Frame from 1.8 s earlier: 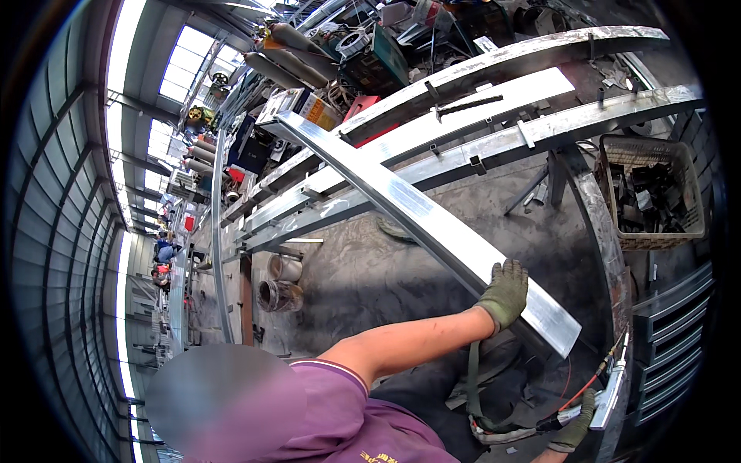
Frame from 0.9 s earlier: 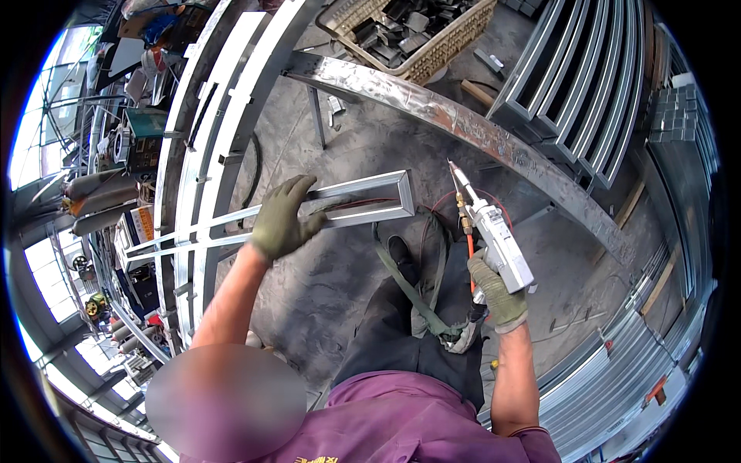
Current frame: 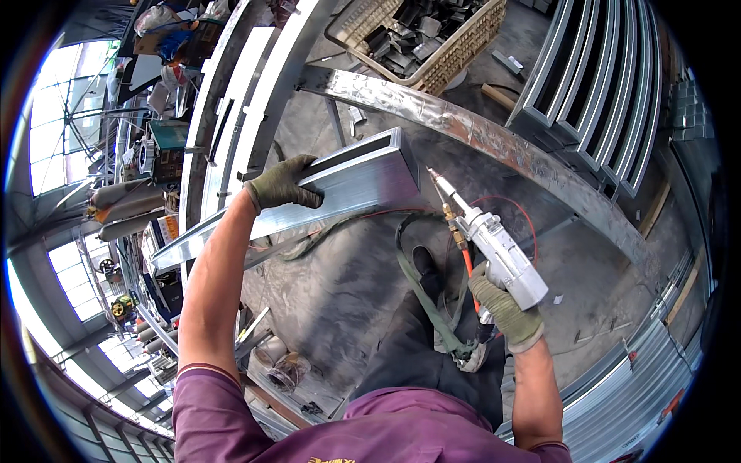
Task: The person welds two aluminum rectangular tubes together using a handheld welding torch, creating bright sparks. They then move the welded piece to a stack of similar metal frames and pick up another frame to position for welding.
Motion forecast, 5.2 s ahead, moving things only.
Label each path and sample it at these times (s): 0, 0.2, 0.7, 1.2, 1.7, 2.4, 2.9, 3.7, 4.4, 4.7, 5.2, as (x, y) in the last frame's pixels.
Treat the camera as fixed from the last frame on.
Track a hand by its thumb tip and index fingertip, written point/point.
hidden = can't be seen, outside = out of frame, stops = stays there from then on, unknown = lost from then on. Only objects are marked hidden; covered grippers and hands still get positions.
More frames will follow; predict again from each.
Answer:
handheld welding torch with hose: (498, 255) (493, 245) (498, 223) (491, 197) (483, 195) (479, 196) (479, 197) (480, 198) (481, 201) (482, 205) (483, 209)
left hand: (321, 205)/(322, 167) (317, 194)/(316, 156) (318, 197)/(299, 167) (287, 182)/(286, 184) stops
right hand: (474, 285)/(474, 281) (469, 279)/(470, 272) (473, 258)/(474, 252) (466, 232)/(471, 230) (458, 230)/(461, 221) (452, 229)/(458, 218) (453, 230)/(458, 224) (453, 231)/(457, 225) (454, 235)/(458, 228) (454, 240)/(458, 231) (455, 244)/(457, 225)

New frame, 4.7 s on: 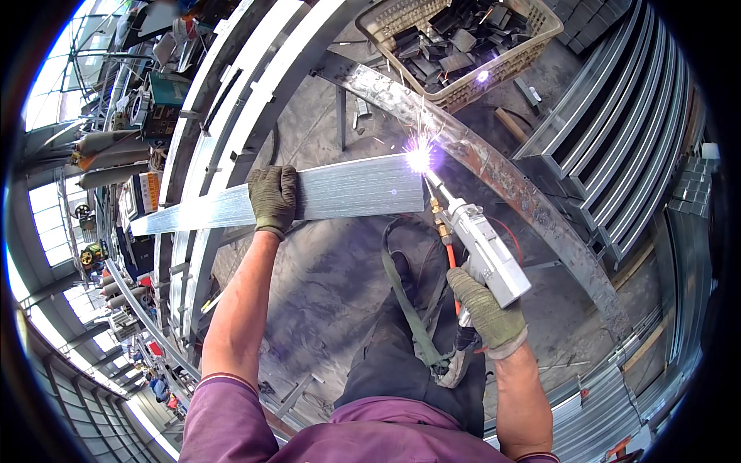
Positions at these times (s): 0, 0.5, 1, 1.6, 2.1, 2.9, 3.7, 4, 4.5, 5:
handheld welding torch with hose: (486, 250) (486, 254) (485, 257) (485, 262) (484, 266) (484, 272) (484, 279) (484, 282) stops
right hand: (453, 277)/(458, 270) (452, 282)/(457, 262) (451, 287)/(455, 269) (453, 289)/(459, 290) (453, 293)/(458, 289) (450, 301)/(456, 285) (451, 305)/(455, 288) (453, 304)/(458, 308) (452, 311)/(455, 297) (454, 311)/(459, 314)

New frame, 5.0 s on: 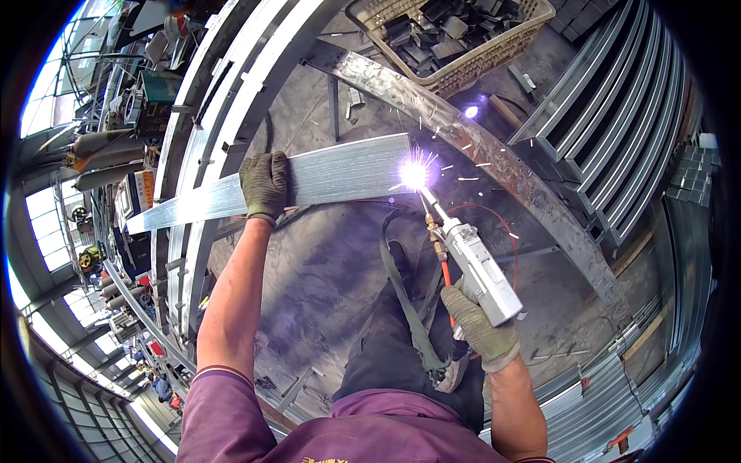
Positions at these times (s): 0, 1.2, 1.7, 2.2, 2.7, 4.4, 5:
handheld welding torch with hose: (478, 269) (479, 277) (478, 281) (479, 284) (494, 251) (471, 221) (477, 220)
right hand: (448, 294)/(453, 297) (447, 306)/(450, 294) (449, 304)/(454, 307) (448, 306)/(454, 307) (460, 276)/(462, 277) (437, 246)/(443, 242) (441, 247)/(446, 245)

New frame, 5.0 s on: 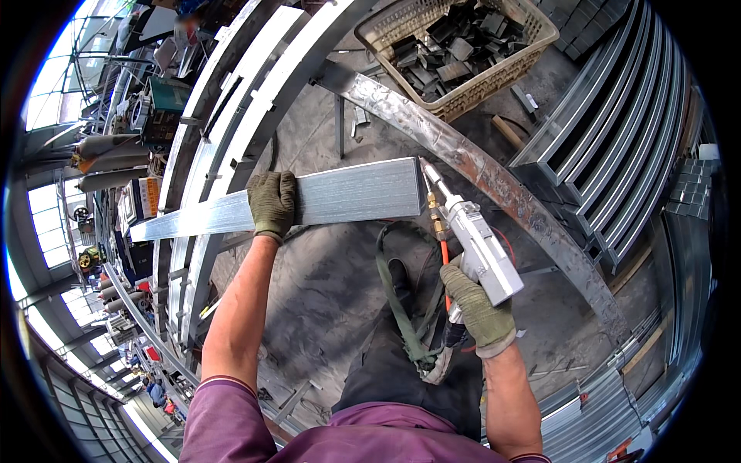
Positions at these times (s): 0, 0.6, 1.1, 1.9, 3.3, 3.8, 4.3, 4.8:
handheld welding torch with hose: (479, 248) (475, 247) (475, 248) (472, 253) (472, 256) (479, 260) (473, 260) (491, 278)
right hand: (445, 273)/(449, 271) (442, 273)/(446, 272) (441, 272)/(447, 269) (437, 278)/(442, 269) (441, 279)/(445, 280) (447, 285)/(451, 286) (444, 284)/(448, 278) (461, 295)/(467, 286)

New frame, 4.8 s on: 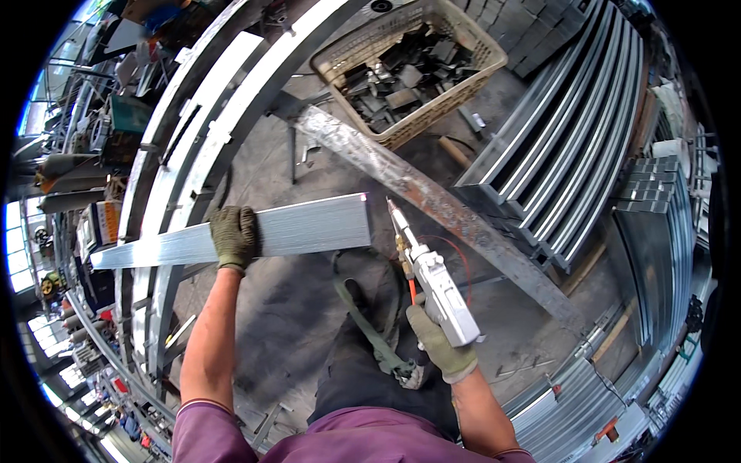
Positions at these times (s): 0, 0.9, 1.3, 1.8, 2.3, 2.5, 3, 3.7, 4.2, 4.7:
long narrow metal tube frame: (237, 236) (235, 239) (226, 238) (217, 241) (217, 240) (213, 241) (169, 245) (161, 259) (261, 317) (322, 325)
handheld welding torch with hose: (440, 294) (463, 155) (451, 147) (452, 149) (432, 177) stops
left hand: (250, 212)/(244, 215) (246, 215)/(242, 218) (250, 212)/(244, 216) (265, 232)/(258, 208) (243, 233)/(240, 213) (246, 232)/(243, 211) (179, 265)/(167, 260) (169, 268)/(153, 250) (189, 288)/(189, 276) (217, 312)/(212, 292)
right hand: (413, 311)/(418, 303) (438, 180)/(452, 175) (442, 227)/(450, 224) (446, 220)/(448, 226) (424, 240)/(426, 235) (412, 263)/(414, 260) (263, 265)/(271, 246) (239, 273)/(269, 264) (293, 333)/(332, 333) (376, 356)/(407, 345)

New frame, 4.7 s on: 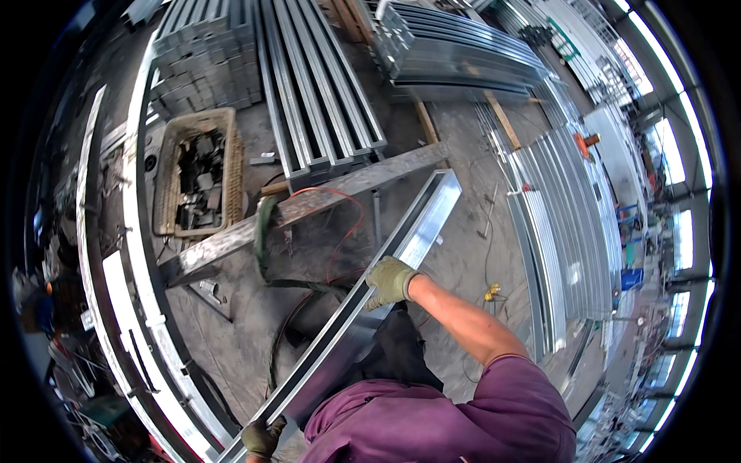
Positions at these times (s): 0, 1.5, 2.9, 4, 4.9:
long narrow metal tube frame: (330, 341) (492, 161) (501, 101) (482, 96) (471, 84)
left hand: (286, 423)/(270, 419) (447, 204)/(427, 202) (496, 102)/(489, 99) (473, 96)/(471, 97) (481, 93)/(476, 93)
right hand: (369, 310)/(376, 285) (517, 142)/(520, 135) (509, 110)/(508, 113) (507, 104)/(503, 105) (509, 113)/(508, 115)

